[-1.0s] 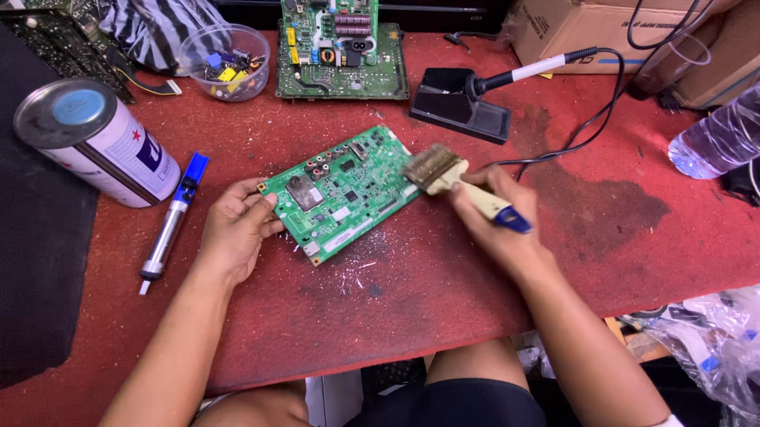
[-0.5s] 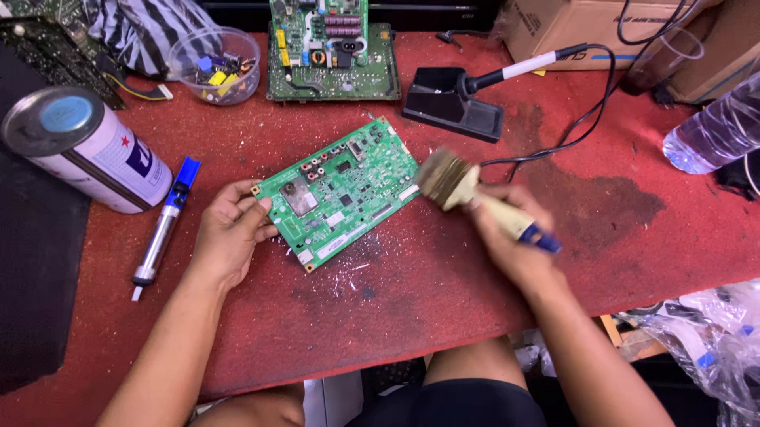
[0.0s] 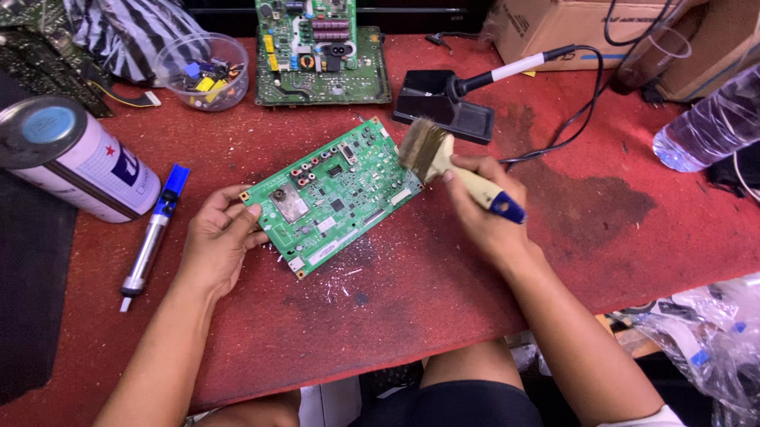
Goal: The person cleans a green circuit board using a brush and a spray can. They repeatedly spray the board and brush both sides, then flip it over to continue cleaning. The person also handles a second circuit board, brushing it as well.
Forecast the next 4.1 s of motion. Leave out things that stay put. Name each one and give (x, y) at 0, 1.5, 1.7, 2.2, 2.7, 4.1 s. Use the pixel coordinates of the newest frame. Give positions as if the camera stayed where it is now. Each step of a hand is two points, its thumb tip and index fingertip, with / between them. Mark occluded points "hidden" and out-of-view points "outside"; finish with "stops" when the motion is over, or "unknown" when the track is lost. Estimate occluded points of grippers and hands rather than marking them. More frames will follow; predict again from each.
paintbrush with cream and blue handle: (460, 176) (444, 151) (414, 154) (448, 112) (452, 152) (422, 152)
right hand: (445, 185)/(449, 169) (432, 162)/(431, 142) (409, 167)/(406, 150) (434, 124)/(433, 103) (440, 167)/(443, 146) (404, 158)/(405, 143)

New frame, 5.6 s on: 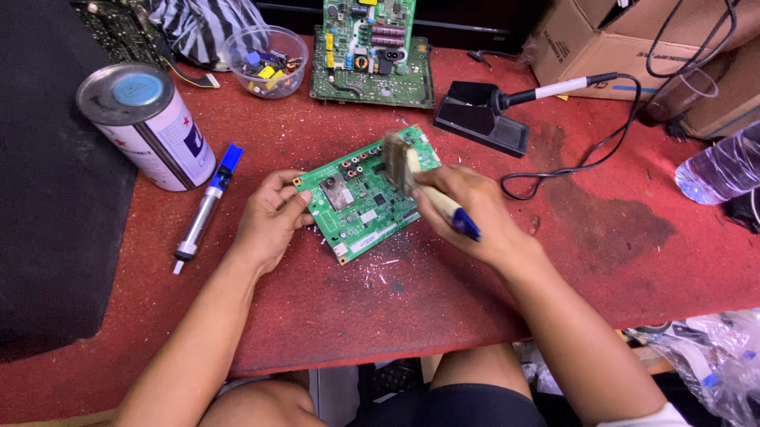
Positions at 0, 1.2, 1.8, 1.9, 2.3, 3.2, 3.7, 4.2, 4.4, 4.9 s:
paintbrush with cream and blue handle: (427, 190) (400, 216) (411, 228) (392, 232) (408, 208) (452, 226) (473, 199) (408, 224) (449, 196) (474, 186)
right hand: (420, 197)/(417, 182) (390, 221)/(388, 208) (394, 231)/(391, 218) (381, 237)/(375, 224) (393, 214)/(388, 197) (439, 232)/(442, 215) (460, 199)/(464, 193) (398, 226)/(404, 214) (434, 201)/(437, 188) (462, 190)/(468, 180)

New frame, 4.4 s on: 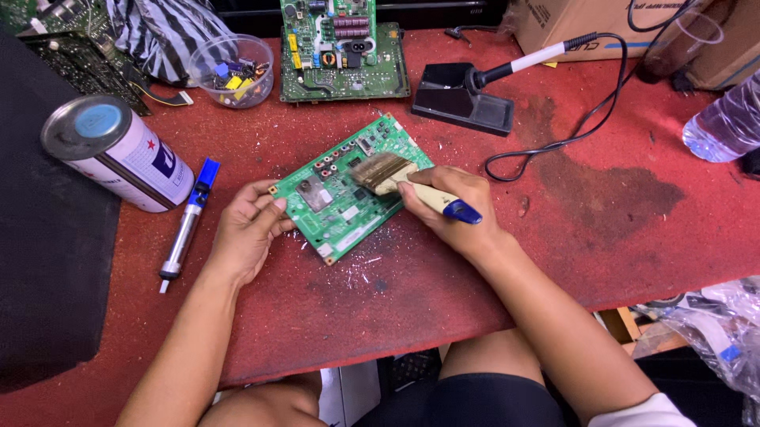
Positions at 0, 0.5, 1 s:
paintbrush with cream and blue handle: (416, 190) (445, 176) (453, 176)
right hand: (400, 197)/(403, 183) (433, 182)/(439, 170) (442, 178)/(449, 167)

